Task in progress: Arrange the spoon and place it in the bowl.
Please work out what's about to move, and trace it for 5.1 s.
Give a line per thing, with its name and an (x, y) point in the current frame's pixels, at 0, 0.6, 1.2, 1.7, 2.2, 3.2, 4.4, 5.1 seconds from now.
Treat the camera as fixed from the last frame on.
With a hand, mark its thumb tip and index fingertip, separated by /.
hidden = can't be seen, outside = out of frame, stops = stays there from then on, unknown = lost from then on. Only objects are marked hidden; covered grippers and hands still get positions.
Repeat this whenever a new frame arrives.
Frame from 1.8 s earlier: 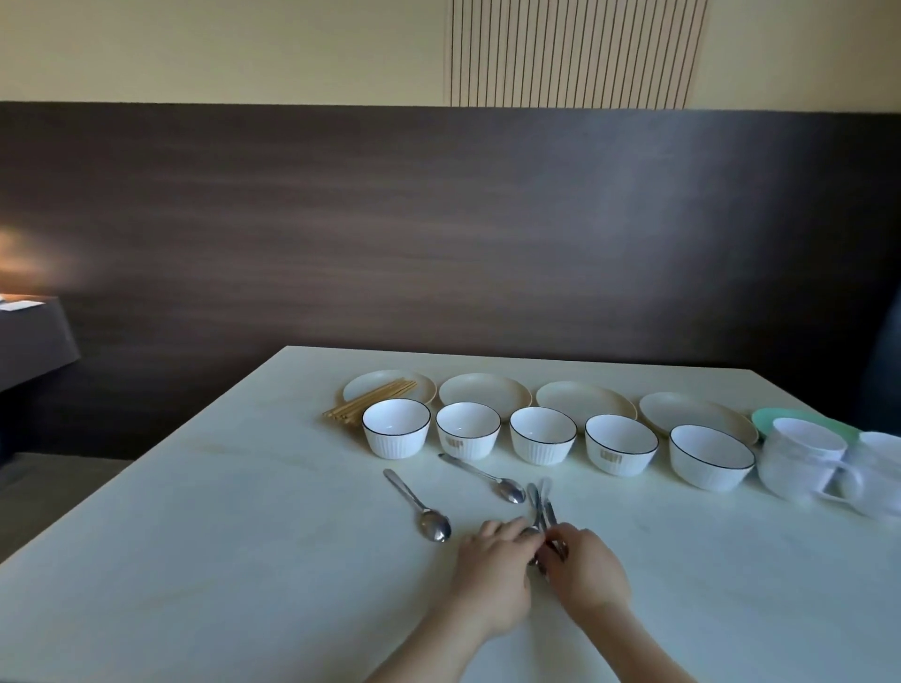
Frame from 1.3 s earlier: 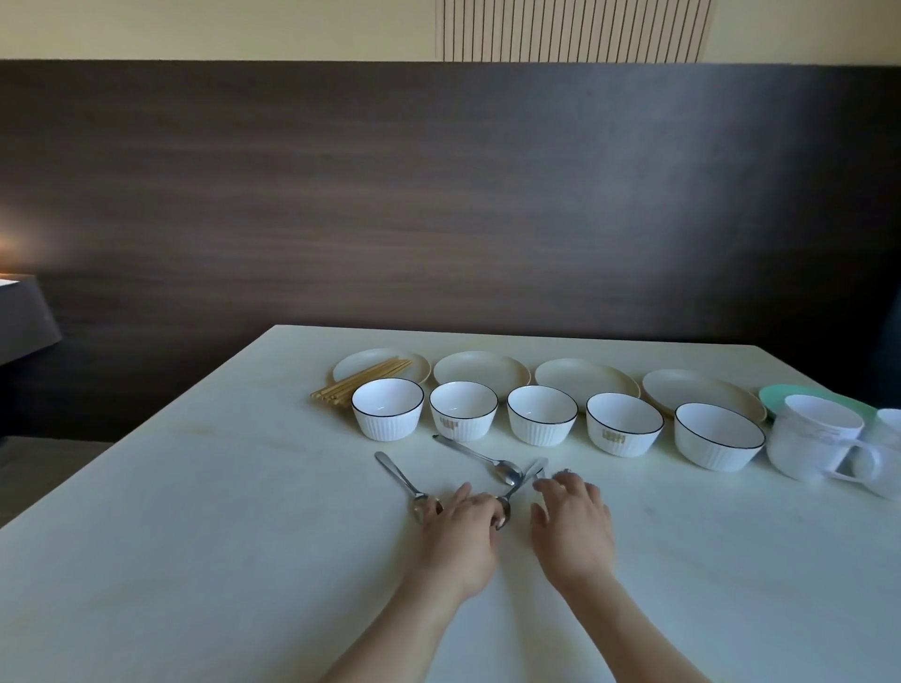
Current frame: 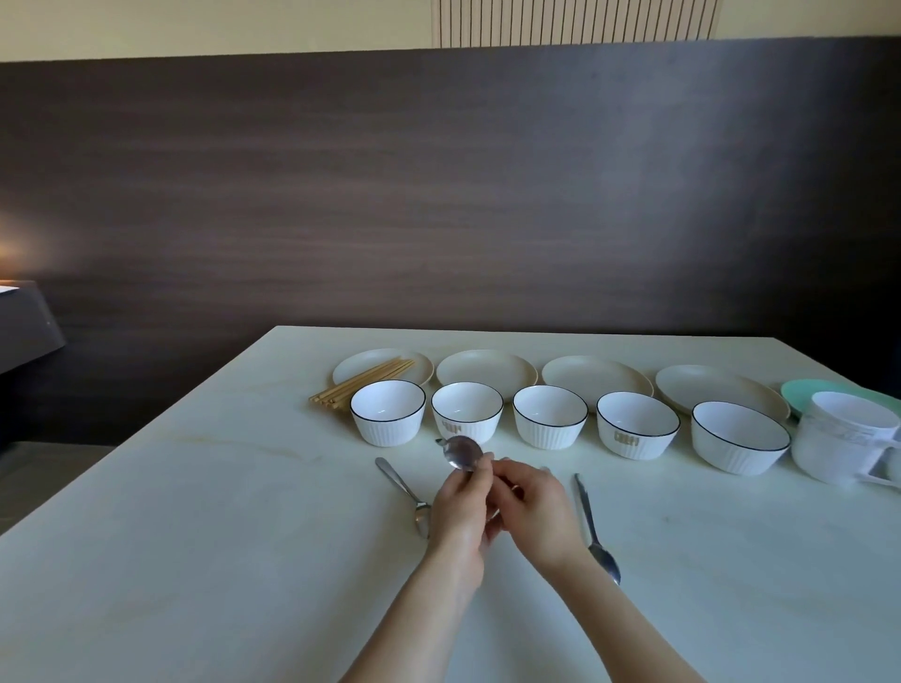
metal spoon: (486, 468) (471, 540) (482, 544) (489, 537) (483, 511) (473, 545) (474, 513) (451, 517)
metal spoon: (594, 534) (594, 534) (582, 501) (503, 493) (482, 507) (473, 546) (473, 513) (450, 517)
metal spoon: hidden (557, 527) (557, 527) (557, 527) (557, 527) (556, 533) (475, 506) (451, 517)
left hand: (486, 457)/(502, 457) (471, 500)/(478, 502) (498, 506)/(500, 511) (485, 505)/(502, 494) (499, 488)/(509, 489) (476, 514)/(495, 512) (467, 473)/(485, 482) (444, 484)/(456, 474)
right hand: (486, 473)/(462, 483) (622, 515)/(576, 486) (589, 507)/(583, 504) (520, 484)/(521, 517) (509, 501)/(502, 488) (563, 519)/(542, 501) (484, 490)/(475, 504) (525, 502)/(523, 466)

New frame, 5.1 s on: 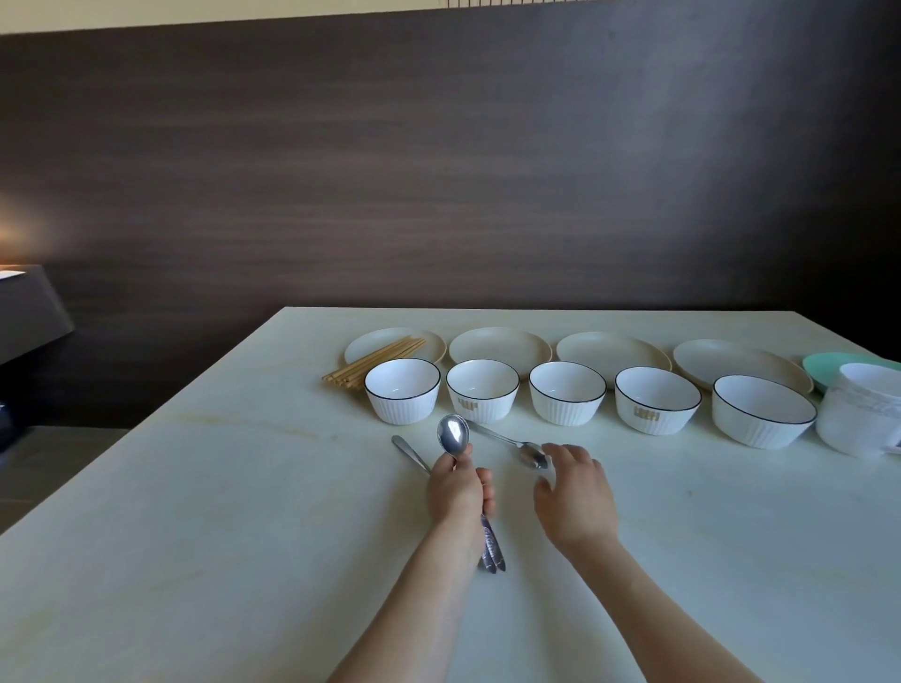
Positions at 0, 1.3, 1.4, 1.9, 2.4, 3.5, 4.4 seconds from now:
metal spoon: (472, 493) (472, 498) (472, 498) (497, 508) (515, 515) (434, 494) (453, 497)
metal spoon: (472, 493) (472, 498) (472, 498) (497, 508) (515, 515) (434, 494) (453, 497)
metal spoon: (472, 493) (495, 505) (496, 503) (515, 509) (524, 513) (435, 491) (464, 494)
metal spoon: (508, 442) (546, 463) (559, 455) (566, 493) (524, 511) (510, 490) (524, 464)
metal spoon: (420, 462) (420, 462) (420, 462) (420, 462) (420, 462) (509, 490) (526, 464)
left hand: (463, 460)/(476, 450) (474, 460)/(487, 468) (475, 457)/(487, 468) (497, 478)/(513, 478) (520, 480)/(543, 491) (443, 468)/(442, 470) (454, 473)/(468, 466)
right hand: (546, 477)/(542, 441) (586, 442)/(590, 457) (598, 425)/(601, 435) (558, 422)/(567, 443) (532, 442)/(538, 453) (492, 494)/(497, 500) (513, 451)/(516, 462)

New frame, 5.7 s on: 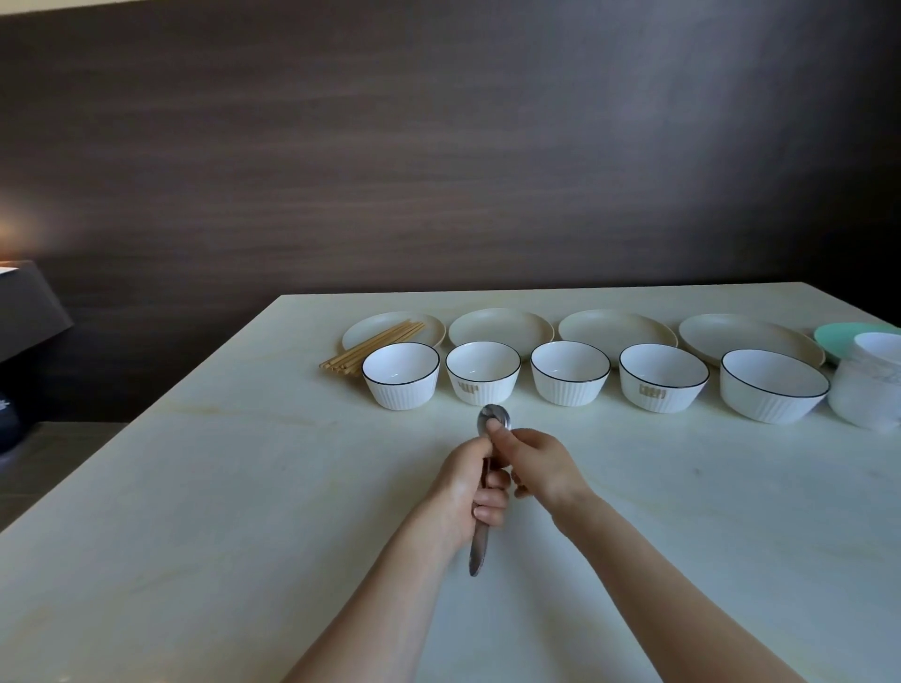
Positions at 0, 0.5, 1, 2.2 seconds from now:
metal spoon: (484, 489) (522, 455) (514, 450) (384, 384)
metal spoon: (484, 489) (522, 455) (514, 450) (384, 384)
metal spoon: (484, 489) (522, 455) (514, 450) (384, 384)
metal spoon: (484, 489) (522, 455) (514, 450) (384, 384)
metal spoon: (484, 489) (522, 455) (513, 450) (383, 383)
left hand: (496, 449)/(499, 466) (511, 464)/(495, 493) (506, 459)/(496, 483) (379, 370)/(369, 370)
right hand: (488, 423)/(489, 460) (541, 430)/(536, 445) (512, 435)/(504, 450) (449, 415)/(446, 418)

